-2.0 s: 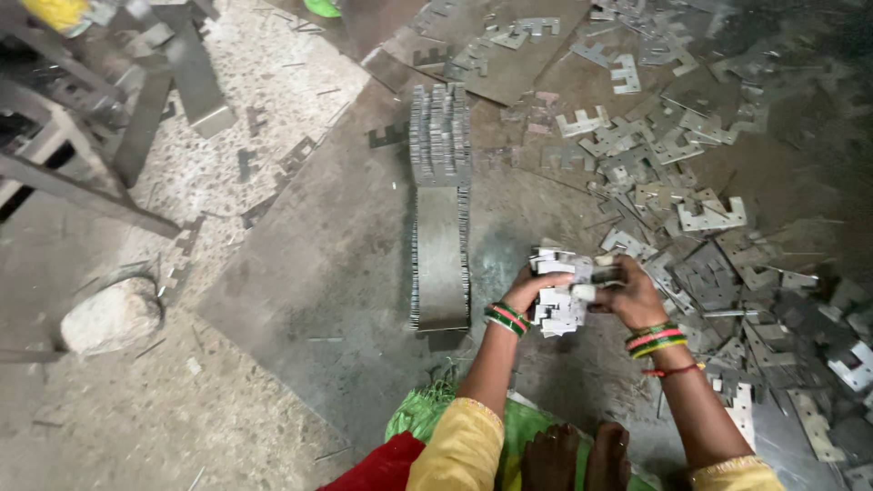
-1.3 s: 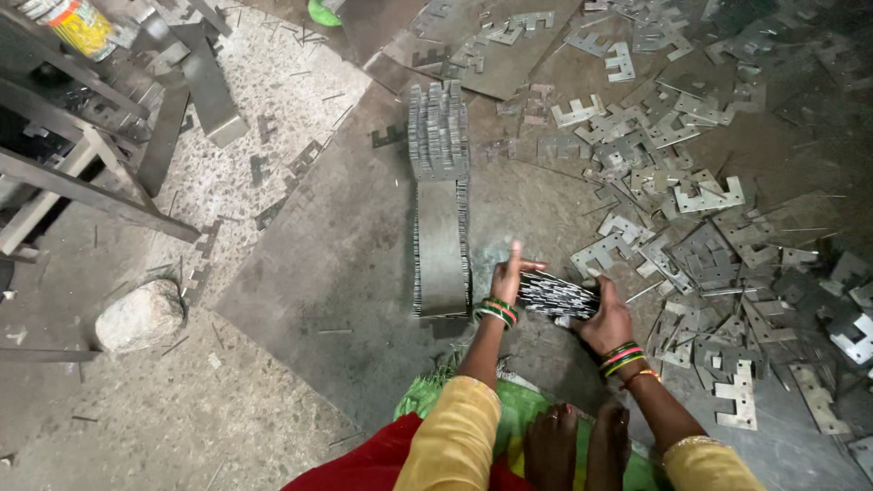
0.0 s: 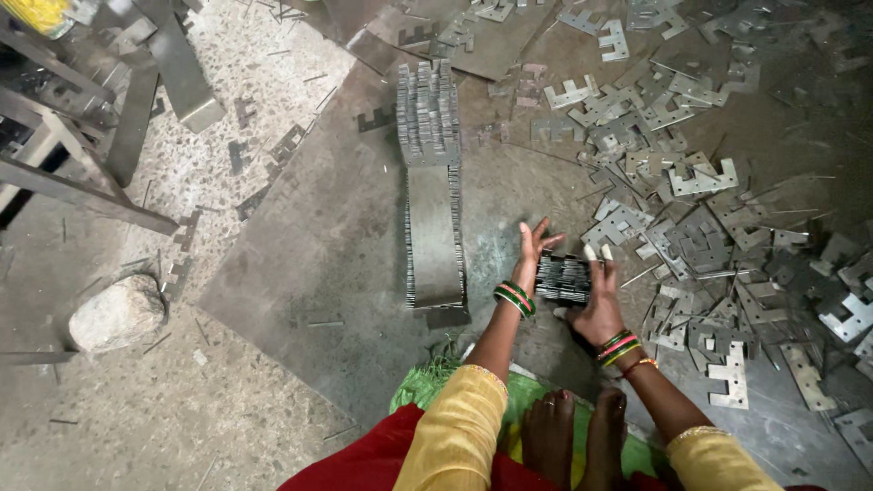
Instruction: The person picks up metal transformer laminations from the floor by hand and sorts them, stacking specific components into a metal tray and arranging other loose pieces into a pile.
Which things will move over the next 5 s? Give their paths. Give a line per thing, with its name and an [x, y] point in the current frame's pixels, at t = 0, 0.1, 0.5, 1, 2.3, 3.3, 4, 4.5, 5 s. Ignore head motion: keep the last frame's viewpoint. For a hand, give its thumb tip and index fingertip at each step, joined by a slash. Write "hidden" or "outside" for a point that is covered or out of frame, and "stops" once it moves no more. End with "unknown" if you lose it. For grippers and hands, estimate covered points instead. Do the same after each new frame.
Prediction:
thick stack of E-shaped metal laminations: [562, 278] [566, 278] [568, 281] [581, 284] [494, 248] [413, 177] hidden hidden hidden
left hand: [522, 223]/[547, 218] [519, 225]/[547, 220] [521, 230]/[548, 227] [580, 265]/[566, 251] [479, 254]/[476, 242] [433, 202]/[418, 149] [608, 258]/[613, 223] [609, 258]/[621, 218] [584, 274]/[593, 240]
right hand: [564, 307]/[596, 246] [565, 308]/[596, 247] [573, 305]/[603, 256] [582, 306]/[608, 257] [498, 272]/[506, 232] [448, 341]/[445, 300] [831, 310]/[855, 294] outside [778, 297]/[796, 273]

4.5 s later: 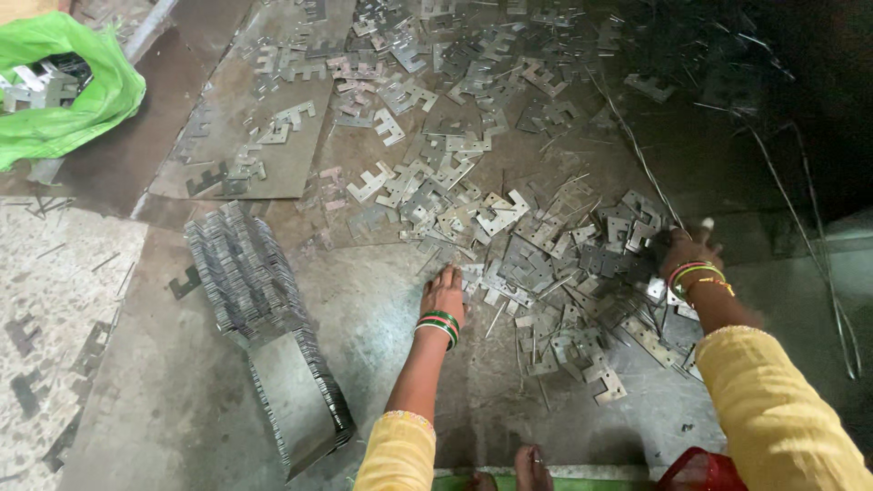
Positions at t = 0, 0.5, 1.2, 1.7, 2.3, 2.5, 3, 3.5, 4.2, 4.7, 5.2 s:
bunch of E-shaped metal laminations: hidden hidden [438, 321] [437, 334] [558, 308] [556, 305] [542, 304] [514, 330] [510, 343] [505, 353] [511, 357]
E-shaped metal lamination: hidden hidden hidden [662, 292] [606, 310] [600, 303] [606, 292] [609, 295] hidden hidden hidden
left hand: [463, 306]/[456, 268] [449, 334]/[441, 300] [444, 350]/[423, 326] [441, 342]/[417, 324] [540, 312]/[522, 305] [544, 313]/[527, 303] [531, 309]/[521, 283] [486, 301]/[526, 294] [498, 321]/[516, 323] [499, 332]/[506, 324] [513, 340]/[519, 334]
right hand: [664, 265]/[667, 234] [600, 273]/[601, 248] [650, 285]/[651, 286] [677, 290]/[676, 269] [614, 326]/[611, 310] [617, 321]/[613, 305] [625, 313]/[621, 301] [628, 313]/[623, 298] [630, 337]/[634, 332] [644, 354]/[651, 336] [617, 366]/[621, 342]

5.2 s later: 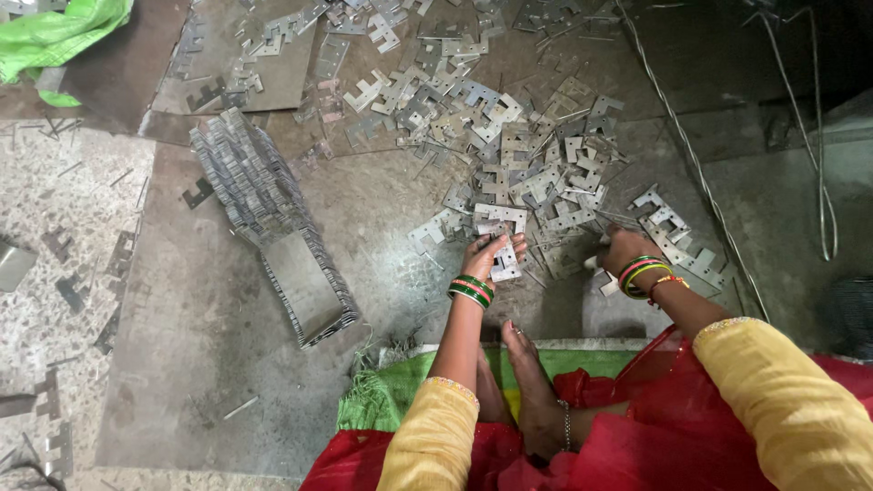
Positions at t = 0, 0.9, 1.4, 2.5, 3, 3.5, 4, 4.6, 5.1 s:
bunch of E-shaped metal laminations: [502, 254] [501, 256] [501, 261] [507, 256] [507, 255] [500, 247] [499, 243] [481, 233] [492, 237]
E-shaped metal lamination: hidden hidden hidden hidden hidden hidden hidden [538, 184] [523, 223]
left hand: [504, 237]/[510, 233] [503, 237]/[513, 236] [506, 243]/[514, 244] [483, 228]/[522, 235] [479, 220]/[521, 232] [503, 229]/[511, 227] [491, 213]/[509, 218] [482, 214]/[487, 215] [476, 213]/[503, 218]
right hand: [601, 260]/[607, 241] [610, 259]/[608, 253] [590, 243]/[572, 223] [606, 247]/[575, 241] [586, 211]/[571, 205] [600, 183]/[587, 172] [575, 203]/[572, 175] [560, 186]/[551, 175] [522, 233]/[549, 211]

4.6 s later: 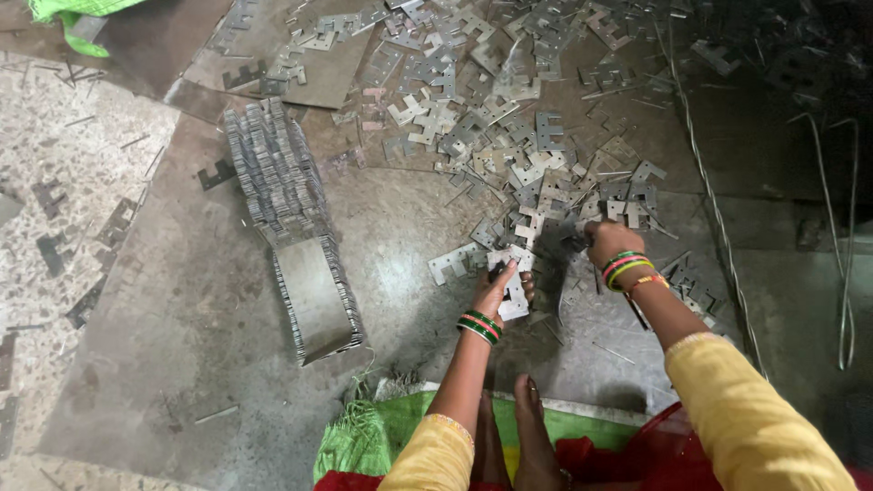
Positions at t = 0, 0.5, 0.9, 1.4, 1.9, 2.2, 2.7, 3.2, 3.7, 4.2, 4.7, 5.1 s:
bunch of E-shaped metal laminations: [510, 282] [520, 289] [521, 287] [517, 285] [528, 290] [528, 293] [542, 297] [542, 295] [520, 286] [520, 294] [536, 299] [533, 300]
E-shaped metal lamination: [573, 241] [552, 278] [566, 260] hidden hidden hidden hidden hidden hidden hidden hidden hidden
left hand: [516, 264]/[519, 264] [510, 262]/[534, 271] [508, 258]/[532, 264] [489, 250]/[530, 256] [507, 255]/[540, 271] [517, 258]/[540, 271] [532, 266]/[551, 275] [542, 282]/[547, 271] [489, 251]/[523, 246] [488, 254]/[523, 251] [518, 257]/[542, 257] [498, 255]/[540, 253]
right hand: [596, 248]/[587, 235] [549, 289]/[579, 271] [588, 265]/[585, 245] [585, 274]/[597, 252] [614, 259]/[603, 240] [621, 245]/[609, 221] [629, 278]/[642, 273] [670, 280]/[665, 264] [631, 214]/[631, 177] [639, 253]/[638, 221] [641, 258]/[630, 235] [640, 268]/[620, 248]

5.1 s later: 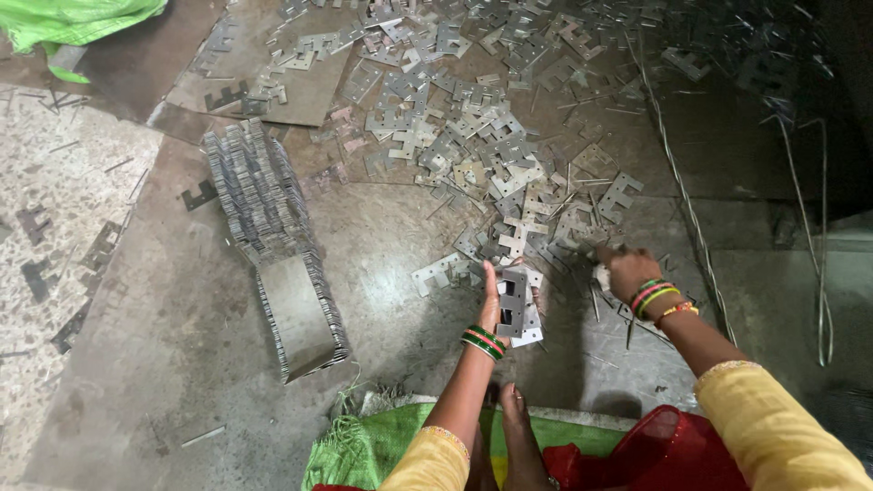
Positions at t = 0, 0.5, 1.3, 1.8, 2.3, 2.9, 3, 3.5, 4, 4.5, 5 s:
bunch of E-shaped metal laminations: [517, 306] [522, 303] [512, 295] [501, 294] [509, 296] [501, 300] [502, 297] [508, 296] [510, 293] [509, 291] [521, 297]
dark E-shaped metal lamination: hidden hidden hidden hidden hidden hidden hidden [626, 224] [625, 230] [621, 229] [532, 257]
left hand: [481, 262]/[523, 260] [499, 258]/[529, 269] [501, 255]/[521, 269] [472, 254]/[504, 252] [483, 252]/[517, 264] [470, 258]/[501, 257] [474, 259]/[501, 256] [477, 257]/[510, 262] [482, 256]/[511, 259] [471, 252]/[511, 249] [490, 252]/[517, 262]
right hand: [619, 272]/[601, 253] [604, 270]/[598, 261] [583, 266]/[566, 255] [570, 239]/[586, 232] [590, 264]/[576, 240] [645, 223]/[655, 219] [639, 228]/[646, 216] [619, 239]/[637, 216] [617, 243]/[652, 213] [628, 236]/[638, 216] [552, 270]/[554, 257]

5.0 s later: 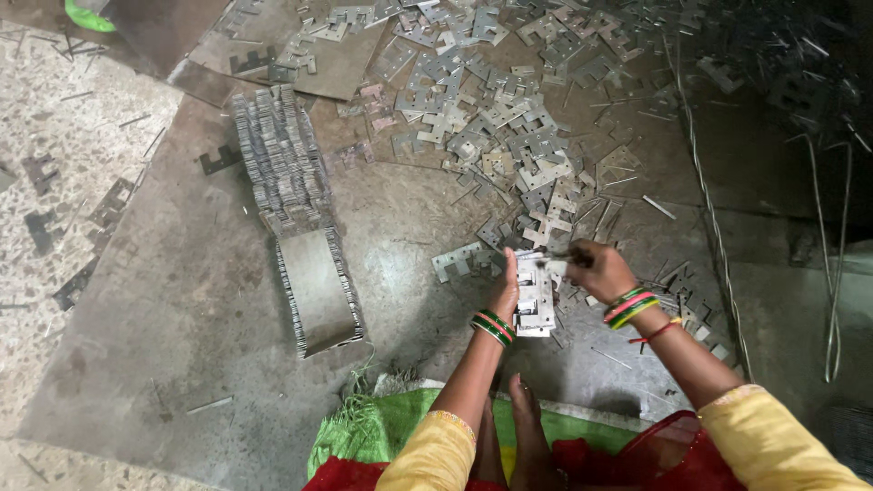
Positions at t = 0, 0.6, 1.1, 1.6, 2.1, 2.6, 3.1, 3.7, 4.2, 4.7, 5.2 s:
bunch of E-shaped metal laminations: [533, 296] [530, 293] [535, 302] [532, 291] [512, 291] [516, 289] [512, 293] [508, 291] [505, 289] [503, 289] [526, 299]
dark E-shaped metal lamination: [548, 256] [537, 298] [542, 287] hidden hidden hidden hidden hidden hidden hidden hidden
E-shaped metal lamination: hidden hidden hidden hidden hidden hidden hidden hidden hidden [589, 218] [539, 260]
left hand: [507, 248]/[531, 260] [496, 243]/[539, 246] [516, 250]/[546, 262] [490, 243]/[536, 251] [470, 248]/[522, 244] [488, 249]/[519, 248] [475, 244]/[519, 256] [494, 251]/[510, 245] [481, 247]/[510, 253] [483, 246]/[511, 247] [503, 262]/[516, 260]
right hand: [568, 271]/[571, 259] [572, 292]/[574, 277] [550, 301]/[548, 259] [566, 328]/[557, 301] [589, 284]/[607, 268] [596, 280]/[617, 258] [574, 276]/[572, 252] [600, 267]/[608, 246] [588, 227]/[579, 209] [610, 243]/[605, 213] [591, 267]/[587, 253]

